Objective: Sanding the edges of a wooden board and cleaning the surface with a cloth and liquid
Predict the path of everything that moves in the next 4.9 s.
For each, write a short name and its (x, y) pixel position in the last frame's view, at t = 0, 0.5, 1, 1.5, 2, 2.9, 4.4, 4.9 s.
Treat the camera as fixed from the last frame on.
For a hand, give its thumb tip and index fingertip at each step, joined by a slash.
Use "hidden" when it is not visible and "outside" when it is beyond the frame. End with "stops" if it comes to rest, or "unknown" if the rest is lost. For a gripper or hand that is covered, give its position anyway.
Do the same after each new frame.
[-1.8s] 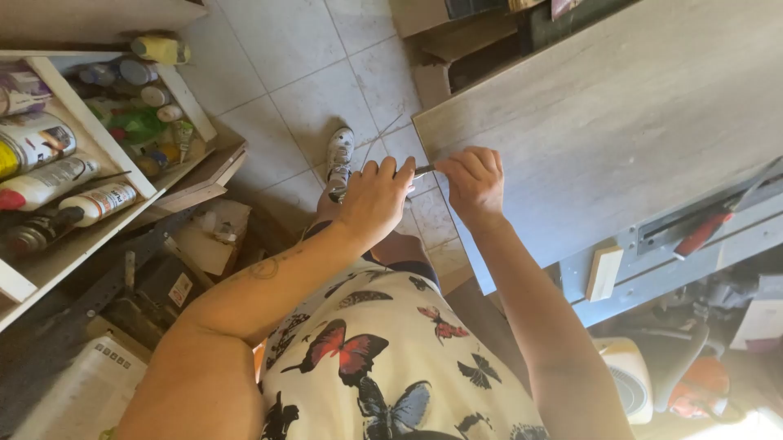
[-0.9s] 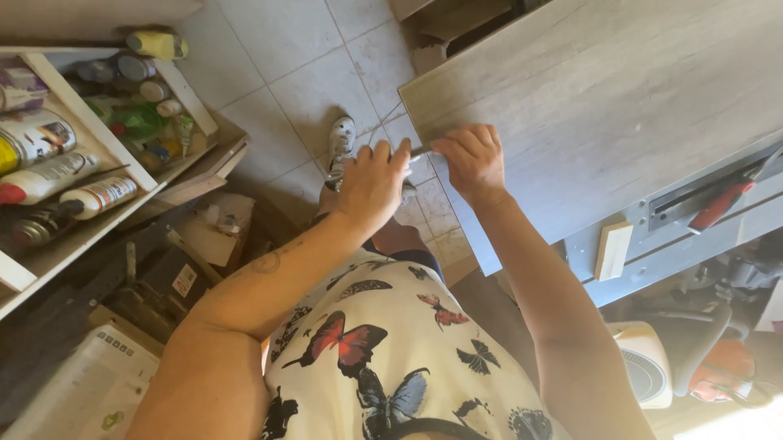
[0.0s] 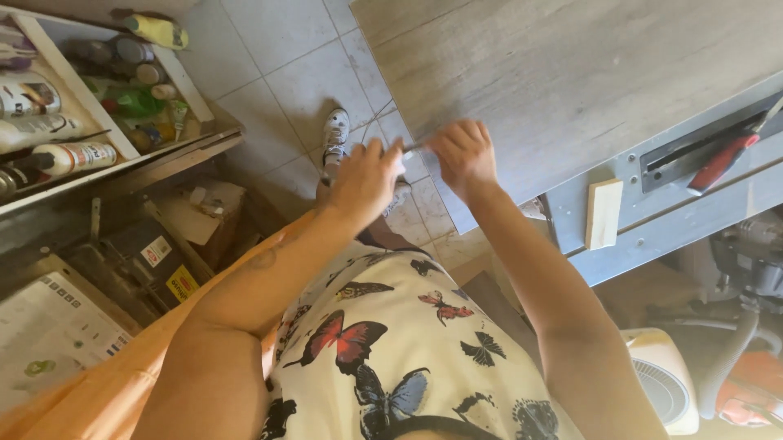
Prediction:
snap-off utility knife: (401, 154) (395, 157) (419, 194) (432, 213) (441, 228) (395, 235) (368, 232) (361, 233)
left hand: (398, 164)/(402, 147) (392, 167)/(394, 148) (415, 205)/(420, 188) (429, 223)/(430, 212) (438, 242)/(441, 223) (404, 245)/(394, 230) (376, 240)/(369, 227) (365, 246)/(360, 232)
right hand: (427, 141)/(429, 148) (424, 140)/(429, 146) (447, 185)/(449, 190) (459, 205)/(460, 209) (469, 224)/(470, 226) (462, 236)/(467, 233) (520, 198)/(514, 194) (449, 234)/(456, 228)

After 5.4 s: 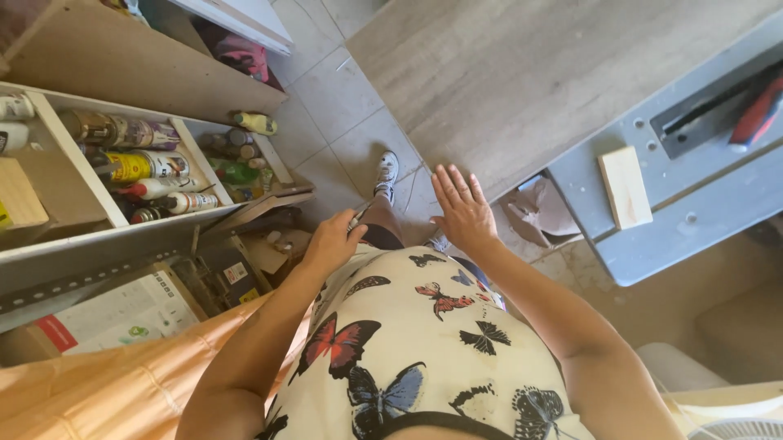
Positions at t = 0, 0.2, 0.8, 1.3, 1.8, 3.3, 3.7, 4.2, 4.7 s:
snap-off utility knife: (356, 219) (344, 192) (314, 111) (312, 92) (313, 43) (346, 82) (392, 154) (415, 186) (442, 223)
left hand: (363, 227)/(357, 218) (350, 202)/(344, 195) (322, 121)/(315, 121) (321, 99)/(320, 101) (328, 68)/(330, 48) (355, 105)/(357, 87) (399, 171)/(403, 153) (419, 194)/(417, 185) (446, 235)/(449, 221)
right hand: (430, 220)/(432, 176) (408, 186)/(407, 140) (356, 79)/(347, 31) (342, 69)/(344, 47) (347, 46)/(346, 36) (371, 69)/(374, 78) (418, 143)/(415, 148) (440, 172)/(442, 178) (466, 213)/(470, 217)

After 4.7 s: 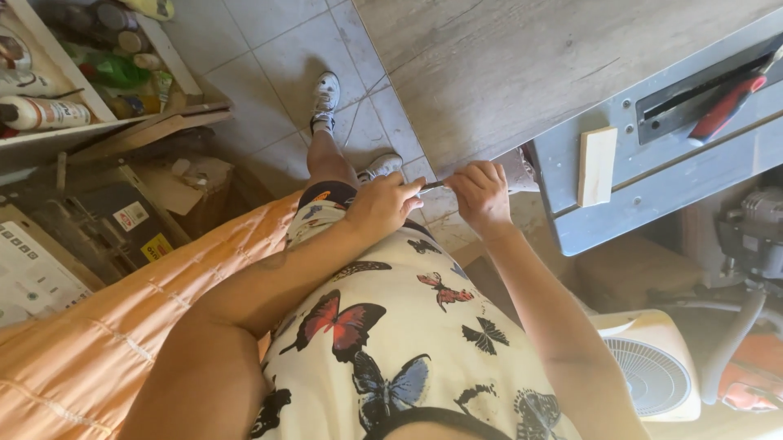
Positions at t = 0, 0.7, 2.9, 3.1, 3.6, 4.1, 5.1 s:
snap-off utility knife: (418, 189) (278, 44) outside outside stops
folded reddish sandpaper: hidden hidden hidden (346, 19) (417, 161) (401, 77) (406, 82)
left hand: (419, 201)/(423, 184) (289, 51)/(288, 46) outside (338, 37)/(343, 29) (418, 174)/(411, 169) (407, 87)/(392, 94) (416, 82)/(398, 91)
right hand: (446, 179)/(449, 184) (369, 78)/(361, 24) outside/(599, 8) (613, 6)/(619, 24) (582, 27)/(619, 0) (581, 26)/outside (578, 33)/(616, 3)

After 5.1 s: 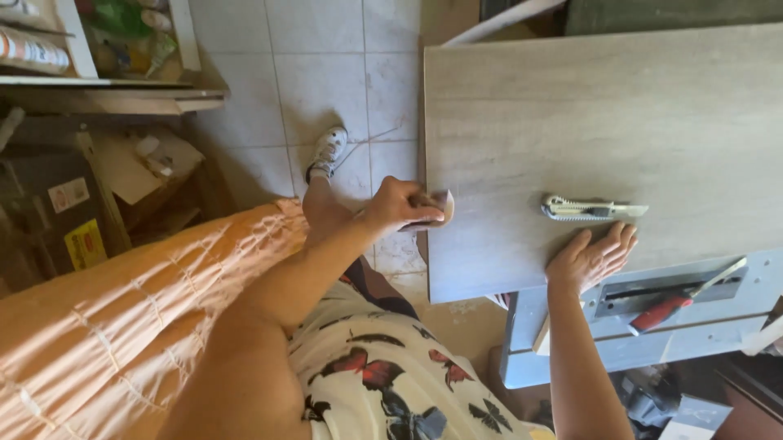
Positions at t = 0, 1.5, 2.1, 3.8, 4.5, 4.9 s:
folded reddish sandpaper: (434, 208) (386, 82) (421, 117) (418, 279) (380, 5) (416, 35)
left hand: (444, 215)/(423, 210) (378, 107)/(387, 63) (410, 132)/(439, 100) (417, 278)/(443, 267) (370, 38)/outside (398, 46)/(422, 18)
right hand: (586, 233)/(620, 223) (511, 100)/(560, 62) (524, 112)/(574, 78) unknown

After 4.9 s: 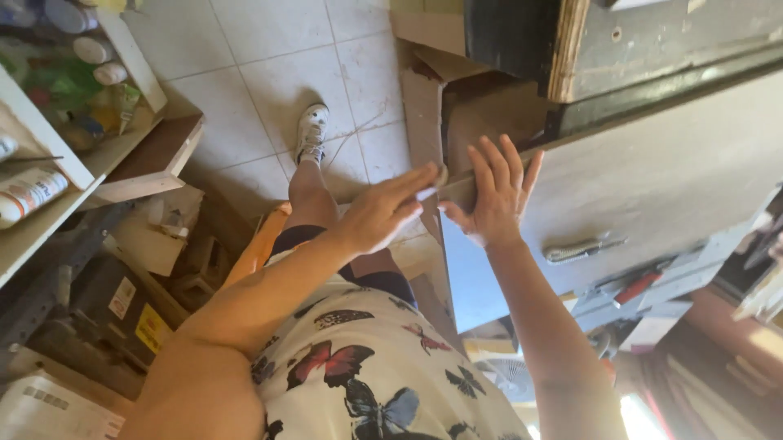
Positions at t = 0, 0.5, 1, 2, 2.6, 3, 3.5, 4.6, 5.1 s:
snap-off utility knife: (582, 249) (582, 249) (594, 248) (409, 225) (402, 218) (410, 231) (417, 265) (435, 321) (434, 332)
folded reddish sandpaper: (431, 181) (502, 209) (557, 275) (563, 294) stops
left hand: (417, 196)/(432, 162) (482, 243)/(530, 206) (550, 275)/(596, 252) (400, 241)/(416, 222) (392, 232)/(408, 216) (399, 247)/(416, 233) (409, 281)/(426, 266) (427, 340)/(440, 326) (429, 347)/(440, 335)
right hand: (438, 207)/(469, 149) (479, 225)/(477, 209) (574, 276)/(581, 280) (451, 215)/(448, 220) (451, 211)/(442, 221) (456, 229)/(448, 238) (461, 262)/(453, 271) (468, 322)/(462, 329) (468, 335)/(463, 342)

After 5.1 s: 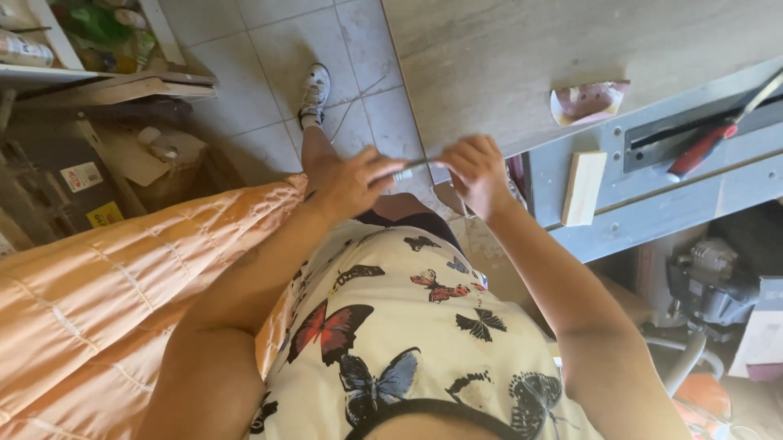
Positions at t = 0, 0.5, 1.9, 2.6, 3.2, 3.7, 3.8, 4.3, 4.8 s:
snap-off utility knife: (404, 171) (398, 191) (406, 195) (409, 205) (414, 202) stops
left hand: (396, 184)/(410, 167) (391, 202)/(402, 184) (400, 205)/(405, 183) (412, 217)/(415, 200) (420, 215)/(422, 198) stops
right hand: (446, 161)/(439, 169) (460, 191)/(463, 194) (419, 185)/(419, 181) (439, 191)/(435, 183) (440, 183)/(435, 177) stops

